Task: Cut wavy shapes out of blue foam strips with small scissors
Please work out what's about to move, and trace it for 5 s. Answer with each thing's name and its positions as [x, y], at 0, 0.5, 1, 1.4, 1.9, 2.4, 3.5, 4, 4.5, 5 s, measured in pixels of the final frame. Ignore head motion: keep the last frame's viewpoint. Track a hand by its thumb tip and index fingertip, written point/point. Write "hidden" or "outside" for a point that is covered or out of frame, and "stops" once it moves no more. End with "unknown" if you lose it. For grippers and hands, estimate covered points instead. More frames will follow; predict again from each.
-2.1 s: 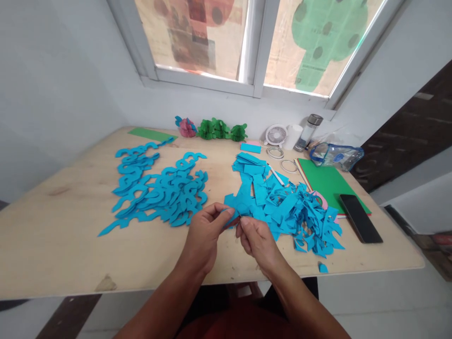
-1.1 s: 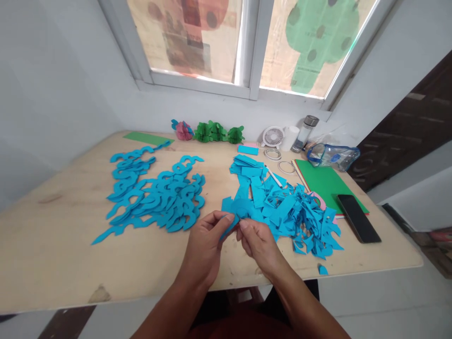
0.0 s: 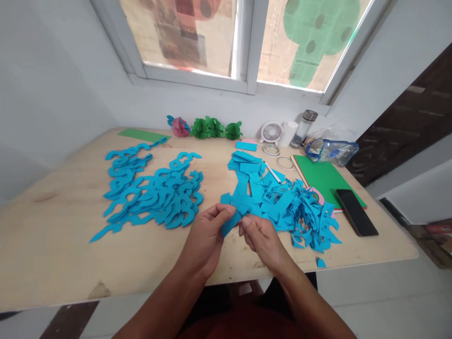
wavy-cut blue foam piece: [237, 210] [236, 215] [240, 218] [242, 219] [245, 217] stops
left hand: [238, 208]/[234, 216] [238, 212]/[233, 218] [241, 216]/[238, 221] [243, 217]/[239, 224] [242, 214]/[238, 217] [240, 214]/[238, 217] [242, 216]/[240, 221] [242, 212]/[238, 215] stops
right hand: [243, 218]/[241, 238] [244, 220]/[244, 238] [246, 222]/[245, 241] [248, 221]/[248, 243] [251, 216]/[250, 239] [249, 215]/[252, 239] [251, 216]/[257, 239] stops

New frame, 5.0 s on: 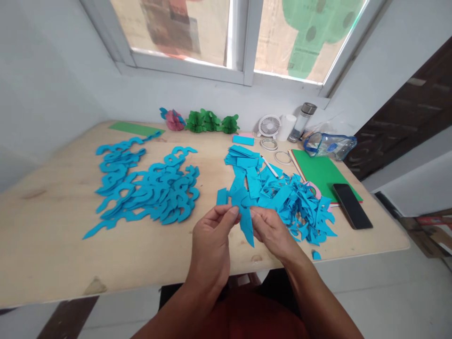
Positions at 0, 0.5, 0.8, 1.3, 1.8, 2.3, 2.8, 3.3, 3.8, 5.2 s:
small dark scissors: hidden hidden hidden hidden [258, 208] [273, 195] [253, 212] [255, 211] [254, 209] [244, 248]
wavy-cut blue foam piece: [244, 212] [243, 212] [241, 210] [237, 209] [240, 210] [236, 208] [236, 206] [238, 206] [237, 206] [239, 213]
left hand: [239, 208]/[236, 211] [239, 211]/[236, 214] [236, 208]/[233, 212] [233, 207]/[229, 212] [235, 209]/[230, 211] [230, 206]/[225, 208] [232, 211]/[227, 210] [240, 221]/[235, 223] [241, 226]/[233, 229] [231, 221]/[227, 226]
right hand: [247, 210]/[253, 232] [245, 211]/[254, 233] [244, 209]/[252, 231] [241, 208]/[248, 232] [251, 198]/[245, 206] [260, 196]/[261, 196] [237, 217]/[243, 224] [242, 214]/[245, 223] [240, 213]/[242, 221] [236, 226]/[231, 243]

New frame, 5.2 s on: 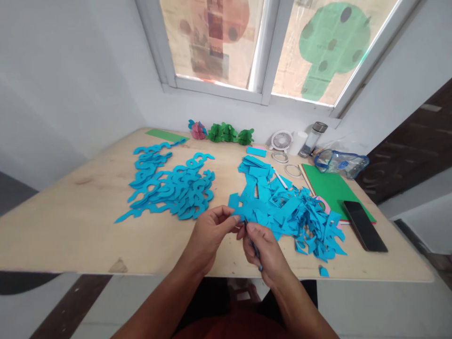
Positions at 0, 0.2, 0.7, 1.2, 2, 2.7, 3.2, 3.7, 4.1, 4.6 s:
small dark scissors: [253, 245] [253, 245] [252, 243] [253, 243] [252, 243] [247, 233] [250, 226] [251, 224] [250, 230] [250, 234]
wavy-cut blue foam piece: [251, 211] [250, 211] [250, 210] [251, 210] [251, 211] [251, 211] [249, 212] [246, 206] stops

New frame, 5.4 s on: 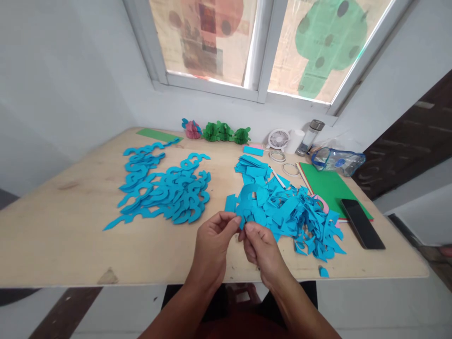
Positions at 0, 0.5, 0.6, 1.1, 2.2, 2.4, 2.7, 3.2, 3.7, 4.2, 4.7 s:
left hand: [243, 218]/[238, 221] [244, 220]/[239, 222] [244, 221]/[239, 223] [245, 218]/[242, 223] [245, 218]/[240, 227] [246, 219]/[242, 226] [246, 220]/[241, 227] [248, 223]/[243, 229] [246, 220]/[242, 222] stops

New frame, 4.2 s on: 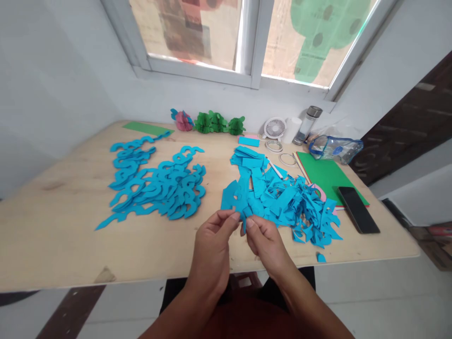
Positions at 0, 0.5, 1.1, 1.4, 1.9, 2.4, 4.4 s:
small dark scissors: hidden hidden [262, 223] [260, 234] [278, 215] [263, 233] [230, 183]
wavy-cut blue foam piece: [239, 204] [240, 203] [241, 215] [242, 220] [225, 217] [238, 244] [217, 190]
rectangular blue foam strip: [227, 199] [227, 199] [227, 199] [227, 199] [227, 199] [227, 199] [198, 224]
left hand: [240, 214]/[237, 216] [240, 214]/[237, 219] [242, 228]/[239, 230] [242, 233]/[241, 234] [229, 234]/[222, 236] [240, 256]/[238, 263] [192, 234]/[191, 230]
right hand: [247, 219]/[243, 237] [246, 219]/[242, 237] [244, 227]/[248, 231] [244, 237]/[248, 242] [269, 219]/[268, 220] [249, 236]/[250, 241] [225, 187]/[228, 192]

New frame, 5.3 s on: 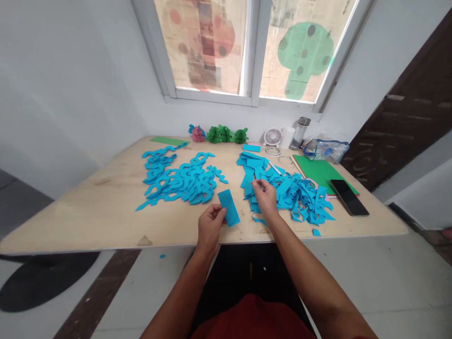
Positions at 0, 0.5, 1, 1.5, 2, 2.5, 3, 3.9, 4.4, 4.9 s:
small dark scissors: [258, 183] [284, 189] [255, 219] [254, 216] [283, 174] [306, 206] [308, 189] [265, 188] [255, 202] [253, 202]
rectangular blue foam strip: [229, 208] [251, 207] [235, 202] [235, 203] [236, 204] [292, 221] [272, 193] [238, 179] [234, 175] [234, 175]
left hand: [229, 209]/[226, 211] [251, 206]/[247, 206] [235, 203]/[229, 205] [235, 204]/[227, 205] [237, 205]/[231, 205] [293, 215]/[288, 217] [272, 191]/[267, 194] [251, 184]/[249, 187] [248, 180]/[245, 184] [251, 180]/[247, 190]
right hand: [253, 183]/[250, 186] [277, 187]/[271, 190] [257, 223]/[258, 220] [260, 220]/[259, 218] [282, 179]/[283, 177] [299, 204]/[298, 208] [300, 188]/[297, 189] [255, 185]/[256, 190] [256, 190]/[248, 202] [256, 189]/[252, 207]

